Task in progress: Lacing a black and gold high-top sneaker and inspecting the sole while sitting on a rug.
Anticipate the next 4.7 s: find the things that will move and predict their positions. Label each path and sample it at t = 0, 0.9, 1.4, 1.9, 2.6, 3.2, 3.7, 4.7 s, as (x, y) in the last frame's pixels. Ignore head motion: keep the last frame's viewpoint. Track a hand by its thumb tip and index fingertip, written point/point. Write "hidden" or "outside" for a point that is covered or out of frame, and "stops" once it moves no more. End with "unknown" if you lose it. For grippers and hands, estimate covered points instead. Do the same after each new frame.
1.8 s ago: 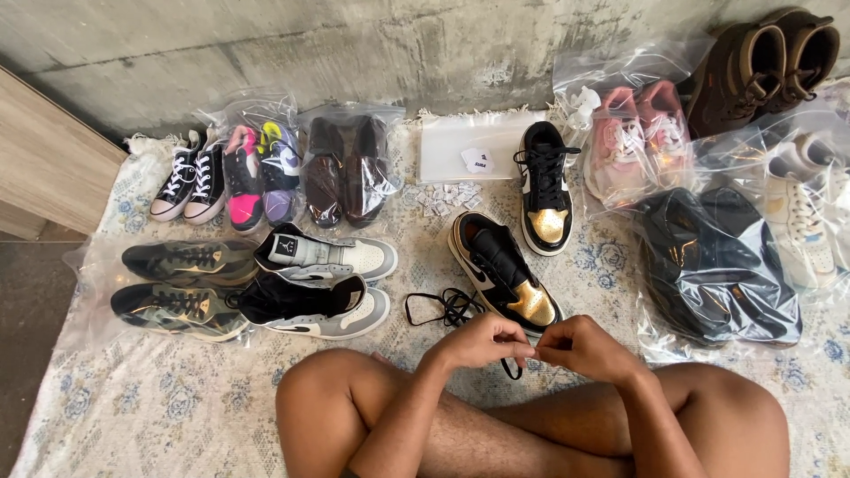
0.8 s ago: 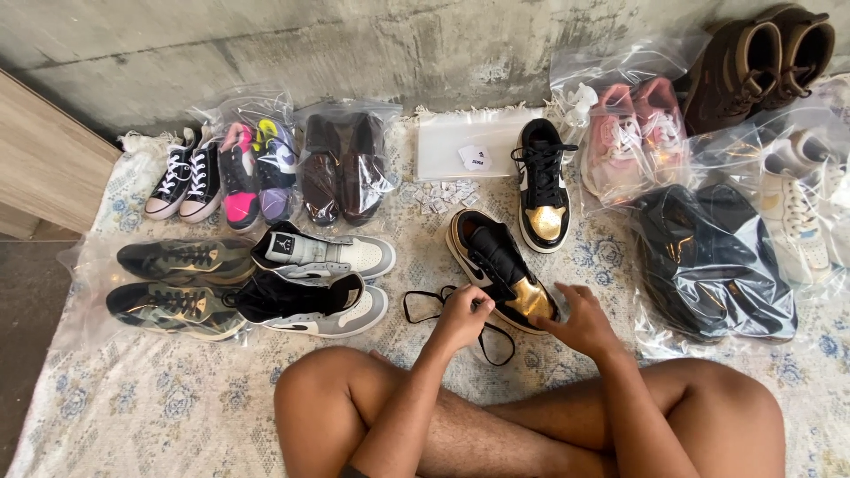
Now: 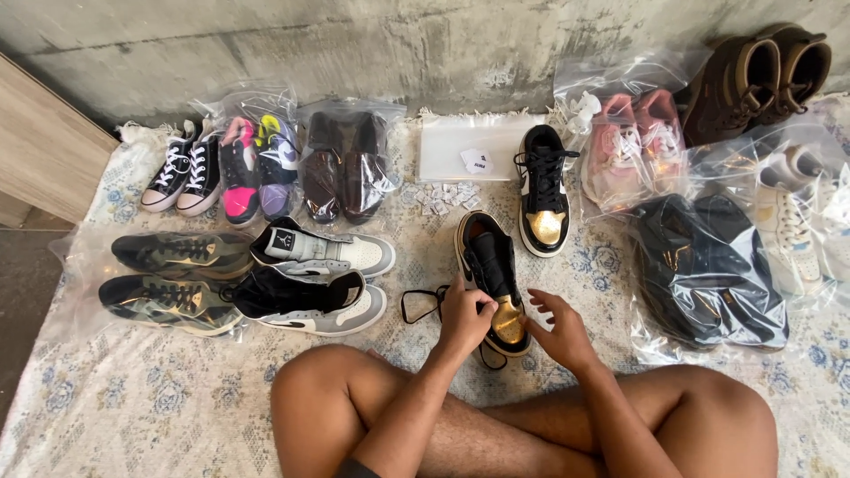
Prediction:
right hand: (523, 320)/(530, 291) (519, 297)/(517, 297) (519, 298)/(516, 298) (520, 299)/(517, 300) (520, 297)/(517, 299) (518, 299)/(517, 298) (525, 311)/(519, 307) (529, 309)/(528, 292)

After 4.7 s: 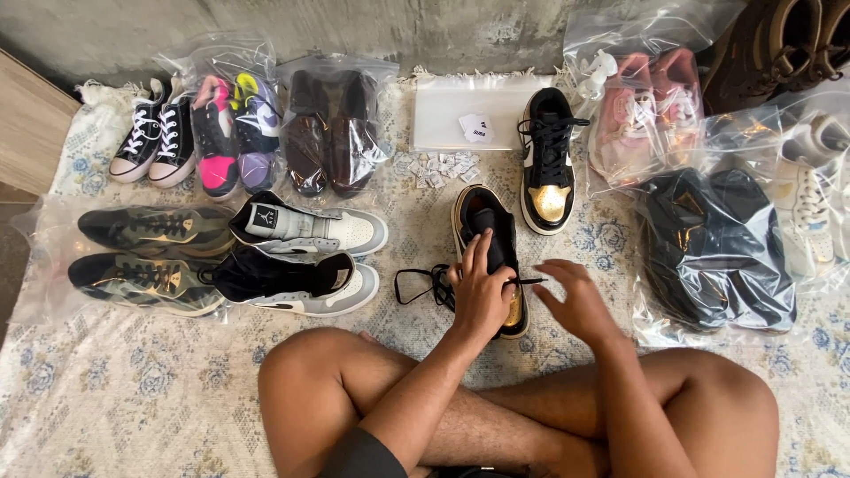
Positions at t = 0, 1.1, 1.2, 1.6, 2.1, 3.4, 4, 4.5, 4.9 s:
black shoelace: (436, 285) (435, 284) (436, 284) (437, 282) (438, 283) (441, 285) (477, 281) (499, 302) (495, 287)
left hand: (510, 286)/(509, 280) (509, 284)/(497, 282) (508, 281)/(501, 282) (511, 284)/(509, 284) (518, 287)/(516, 279) (515, 297)/(507, 299) (462, 281)/(456, 291) (488, 304)/(485, 313) (456, 294)/(447, 308)
right hand: (534, 288)/(533, 270) (522, 284)/(524, 271) (524, 281)/(523, 276) (521, 284)/(524, 281) (527, 279)/(525, 281) (534, 282)/(528, 284) (523, 287)/(526, 263) (520, 304)/(516, 310) (549, 282)/(549, 286)

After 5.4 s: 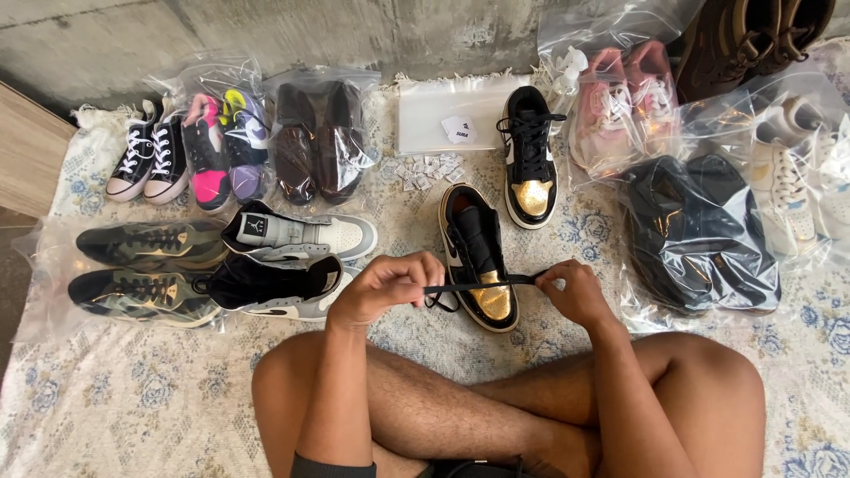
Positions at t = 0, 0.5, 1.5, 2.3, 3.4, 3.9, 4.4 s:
black shoelace: (475, 285) (493, 304) (501, 270) (517, 296) (510, 269) (514, 285) (531, 281)
left hand: (427, 291)/(422, 305) (489, 304)/(481, 314) (423, 276)/(422, 287) (484, 302)/(481, 311) (325, 265)/(328, 275) (432, 294)/(430, 300) (486, 304)/(480, 299)
right hand: (541, 282)/(542, 286) (501, 287)/(482, 285) (571, 271)/(572, 272) (502, 303)/(498, 311) (593, 268)/(592, 273) (557, 253)/(570, 239) (499, 300)/(492, 304)

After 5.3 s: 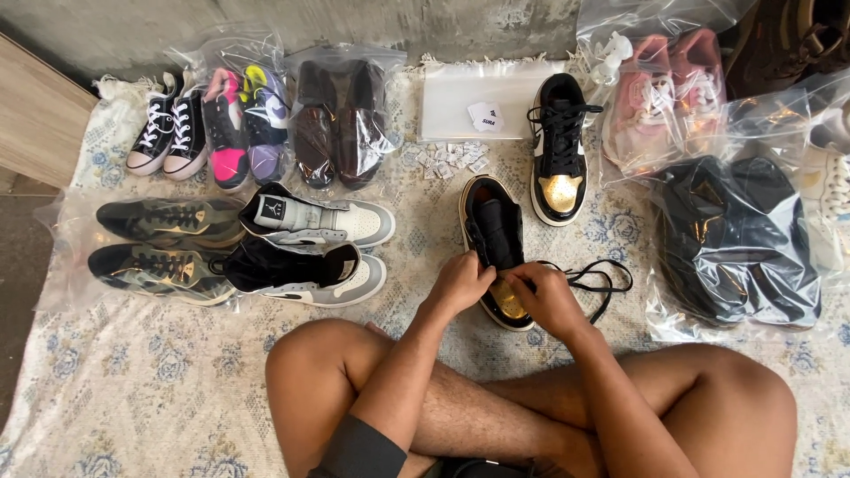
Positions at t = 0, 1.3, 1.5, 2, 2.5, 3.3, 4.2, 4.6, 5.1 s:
black and gold sneaker: (497, 251) (494, 259) (493, 261) (498, 262) (523, 251) (534, 227) (548, 237) stops
black shoelace: (591, 281) (594, 282) (593, 285) (596, 287) (619, 277) (612, 231) (624, 243) stops
left hand: (492, 268)/(479, 279) (482, 278)/(468, 285) (486, 274)/(463, 256) (504, 249)/(458, 243) (510, 241)/(490, 228) (493, 242)/(511, 228) (502, 250)/(517, 242) (503, 251)/(517, 244) (505, 247)/(519, 236)
right hand: (513, 281)/(509, 280) (503, 264)/(503, 264) (505, 275)/(501, 278) (513, 276)/(507, 280) (543, 267)/(539, 270) (547, 280)/(536, 272) (560, 291)/(548, 272) (560, 292)/(551, 278) (556, 294)/(548, 280)

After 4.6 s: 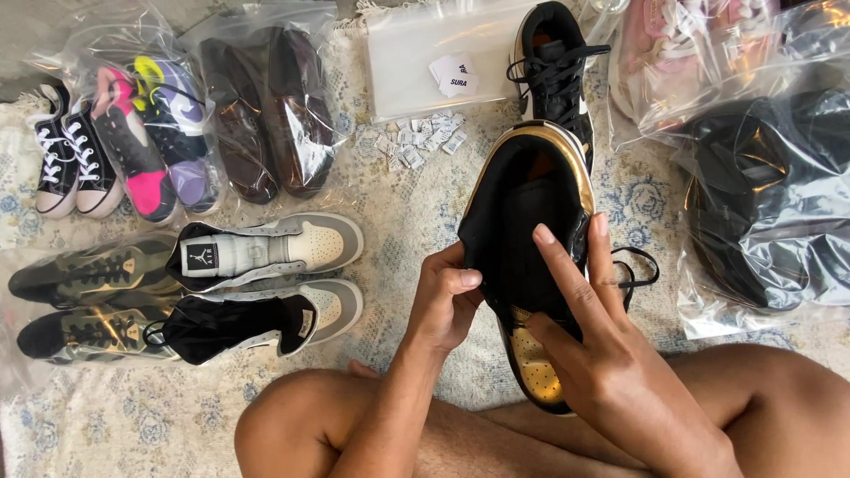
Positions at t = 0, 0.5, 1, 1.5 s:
black and gold sneaker: (529, 266) (528, 264) (529, 258) (509, 247)
black shoelace: (635, 271) (639, 272) (636, 272) (611, 274)
left hand: (474, 279)/(492, 261) (475, 275)/(494, 251) (485, 269)/(495, 230) (481, 261)/(458, 218)
right hand: (549, 341)/(536, 324) (545, 339)/(533, 322) (537, 329)/(520, 312) (511, 312)/(507, 298)

